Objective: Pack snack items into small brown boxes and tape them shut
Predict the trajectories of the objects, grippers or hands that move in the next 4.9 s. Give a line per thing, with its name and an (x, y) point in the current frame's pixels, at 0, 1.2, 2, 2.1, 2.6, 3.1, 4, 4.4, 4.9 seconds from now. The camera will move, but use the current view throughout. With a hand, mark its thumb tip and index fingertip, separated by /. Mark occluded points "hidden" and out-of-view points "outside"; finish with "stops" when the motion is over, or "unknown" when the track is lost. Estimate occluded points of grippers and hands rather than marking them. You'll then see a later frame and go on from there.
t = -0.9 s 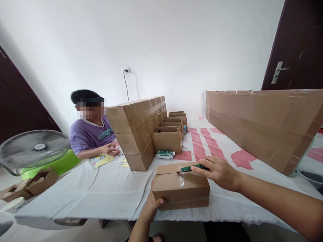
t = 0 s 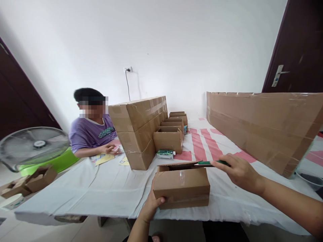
green utility knife: (212, 163) (235, 182) stops
right hand: (226, 164)/(211, 162) (183, 187)/(179, 180) (182, 188)/(180, 179) (182, 189)/(180, 180) (184, 181)/(183, 184) (183, 182)/(185, 186) (184, 183)/(185, 185) (185, 184)/(182, 186) (186, 184)/(181, 186)

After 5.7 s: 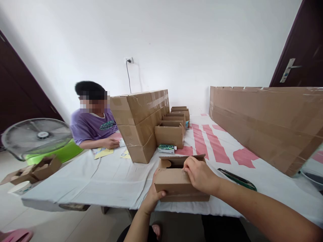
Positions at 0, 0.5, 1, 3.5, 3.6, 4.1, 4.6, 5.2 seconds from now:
small brown cardboard box: (182, 179) (182, 180) (181, 179) (190, 187) stops
left hand: (163, 192)/(161, 167) (163, 193)/(161, 168) (164, 190)/(161, 169) (173, 209)/(164, 170) (173, 208)/(164, 169) (172, 205)/(167, 170) (172, 206)/(166, 170) (171, 208)/(163, 171)
right hand: (188, 171)/(185, 171) (189, 162)/(189, 164) (232, 174)/(230, 177) (197, 179)/(191, 171) (197, 179)/(190, 170) (196, 182)/(189, 170) (192, 174)/(192, 173) (192, 175)/(193, 176)

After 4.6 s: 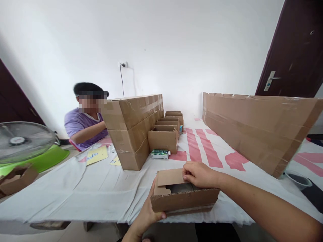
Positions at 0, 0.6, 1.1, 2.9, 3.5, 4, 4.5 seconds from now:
left hand: (164, 216)/(158, 177) (164, 218)/(156, 178) (164, 220)/(156, 178) (165, 218)/(158, 176) (163, 221)/(157, 177) (162, 221)/(157, 177) (163, 207)/(160, 187)
right hand: (186, 180)/(186, 179) (185, 181)/(186, 182) (185, 189)/(187, 188) (185, 183)/(186, 183) (188, 176)/(189, 177) (198, 166)/(197, 169) (240, 189)/(238, 194)

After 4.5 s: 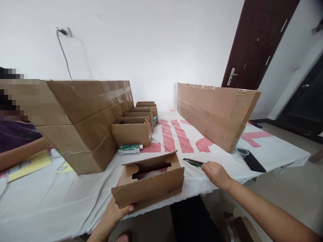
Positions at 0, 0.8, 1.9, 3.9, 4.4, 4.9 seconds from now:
small brown cardboard box: (150, 182) (152, 181) (155, 181) (156, 195) (155, 189) (130, 179)
pink and blue wet wipes pack: hidden hidden hidden hidden (163, 184) (147, 158)
left hand: (131, 204)/(129, 185) (93, 187)/(113, 172) (144, 187)/(135, 188) unknown
right hand: (204, 168)/(203, 172) (204, 194)/(201, 193) (193, 165)/(192, 168) (181, 216)/(185, 211) (177, 209)/(178, 202) (164, 179)/(161, 169)

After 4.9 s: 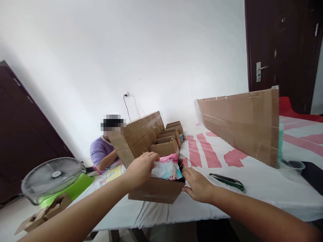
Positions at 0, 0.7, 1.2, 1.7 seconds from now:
pink and blue wet wipes pack: (167, 168) (160, 155) (164, 147) (170, 139)
left hand: (151, 165)/(157, 164) (147, 152)/(150, 151) (155, 143)/(160, 141) unknown
right hand: (184, 189)/(181, 179) (181, 180)/(178, 175) (174, 144)/(177, 137) (173, 138)/(176, 134)

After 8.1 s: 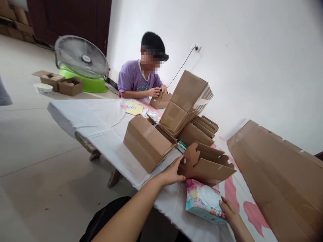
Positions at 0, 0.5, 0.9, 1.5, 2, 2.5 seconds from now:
small brown cardboard box: (207, 165) (201, 162) (200, 152) stops
pink and blue wet wipes pack: (204, 201) (200, 199) (198, 195) (193, 181) (182, 169) (183, 167)
left hand: (184, 179)/(184, 155) (181, 171)/(176, 153) (196, 200)/(196, 175) (179, 181)/(189, 166) (173, 173)/(180, 160) (181, 170)/(184, 162)
right hand: (222, 197)/(219, 193) (210, 188)/(210, 177) (204, 185)/(205, 179) (193, 195)/(208, 180) (182, 183)/(195, 168) (185, 180)/(199, 169)

